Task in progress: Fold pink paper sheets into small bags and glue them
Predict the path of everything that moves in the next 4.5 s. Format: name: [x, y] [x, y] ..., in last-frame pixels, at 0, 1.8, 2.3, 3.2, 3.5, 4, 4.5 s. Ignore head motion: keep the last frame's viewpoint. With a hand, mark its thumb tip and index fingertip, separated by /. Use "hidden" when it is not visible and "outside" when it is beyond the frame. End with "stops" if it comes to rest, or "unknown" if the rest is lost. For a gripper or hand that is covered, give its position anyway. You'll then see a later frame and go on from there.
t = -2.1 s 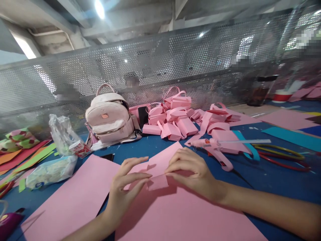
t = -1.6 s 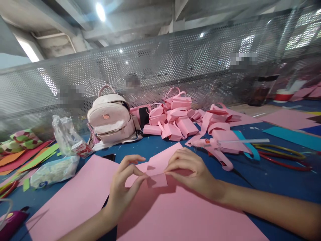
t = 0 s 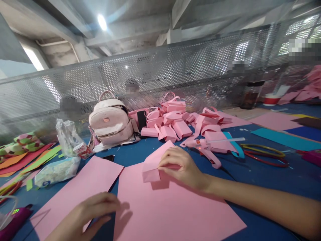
right hand: [158, 166]/[161, 169] [161, 158]/[166, 162] [163, 167]/[163, 171] [158, 171]/[161, 174] [157, 173]/[159, 174] [156, 175]/[156, 175] [156, 176]/[155, 176]

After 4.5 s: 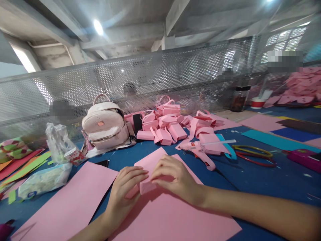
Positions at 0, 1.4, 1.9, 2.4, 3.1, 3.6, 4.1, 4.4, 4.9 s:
right hand: [151, 181]/[150, 181] [150, 184]/[152, 183] [151, 178]/[153, 180] [151, 180]/[152, 181] [154, 170]/[156, 174] [152, 176]/[152, 177] [156, 169]/[158, 175] [160, 166]/[160, 173] [160, 171]/[161, 178]

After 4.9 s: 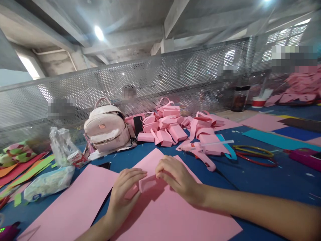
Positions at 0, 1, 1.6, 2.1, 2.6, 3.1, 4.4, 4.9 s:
right hand: [158, 172]/[161, 179] [150, 192]/[154, 196] [158, 208]/[160, 205] [163, 210]/[168, 212] [152, 179]/[155, 181] [155, 182]/[150, 188] [157, 168]/[156, 172] [154, 167]/[159, 168]

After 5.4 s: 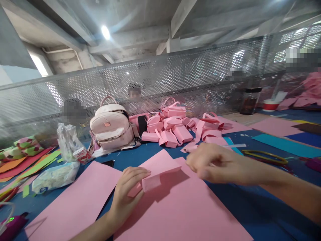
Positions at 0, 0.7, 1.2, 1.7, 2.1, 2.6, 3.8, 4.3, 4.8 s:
partly folded pink paper bag: [157, 169] [157, 164] [153, 163] [155, 166] [150, 181] [151, 184] [153, 183] [154, 179] [157, 178]
left hand: [146, 186]/[151, 175] [147, 180]/[148, 168] [144, 180]/[146, 169] [145, 186]/[152, 184] [142, 182]/[144, 167] [139, 176]/[141, 162] [152, 204]/[150, 174] [154, 202]/[148, 173] [150, 201]/[147, 170]
right hand: [194, 174]/[219, 180] [180, 182]/[165, 172] [151, 180]/[157, 185] [152, 182]/[157, 185] [151, 193]/[144, 189] [151, 198]/[143, 201] [153, 218]/[139, 214] [150, 202]/[155, 220] [149, 203]/[148, 212]

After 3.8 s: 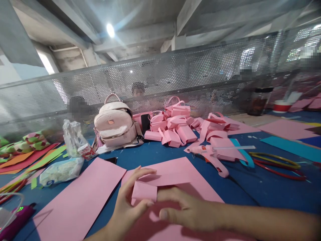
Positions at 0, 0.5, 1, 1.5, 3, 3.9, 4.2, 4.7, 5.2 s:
partly folded pink paper bag: [156, 182] [158, 178] [161, 177] [163, 170] [163, 166] [161, 167] [161, 166] [160, 167] [158, 167]
left hand: [155, 203]/[153, 173] [157, 201]/[151, 171] [153, 199]/[151, 169] [150, 189]/[151, 164] [143, 177]/[146, 181] [146, 179]/[147, 184] [145, 178]/[148, 181] [144, 177]/[147, 182] [147, 181]/[146, 175]
right hand: [156, 216]/[142, 212] [154, 201]/[158, 219] [152, 202]/[150, 210] [154, 187]/[165, 205] [155, 182]/[161, 194] [157, 180]/[157, 188] [156, 180]/[157, 190] [155, 183]/[165, 191] [158, 182]/[158, 191]

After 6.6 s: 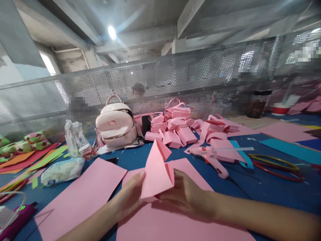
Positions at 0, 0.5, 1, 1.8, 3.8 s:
partly folded pink paper bag: [157, 172] [165, 178] [160, 168] [159, 167] [169, 172]
left hand: [147, 172]/[158, 170] [148, 172]/[156, 167] [147, 173]/[145, 163] [147, 176]/[140, 153] [169, 176]/[167, 176]
right hand: [158, 203]/[152, 203] [157, 177]/[152, 178] [160, 175]/[159, 177] [161, 169]/[160, 169] [167, 161]/[167, 162]

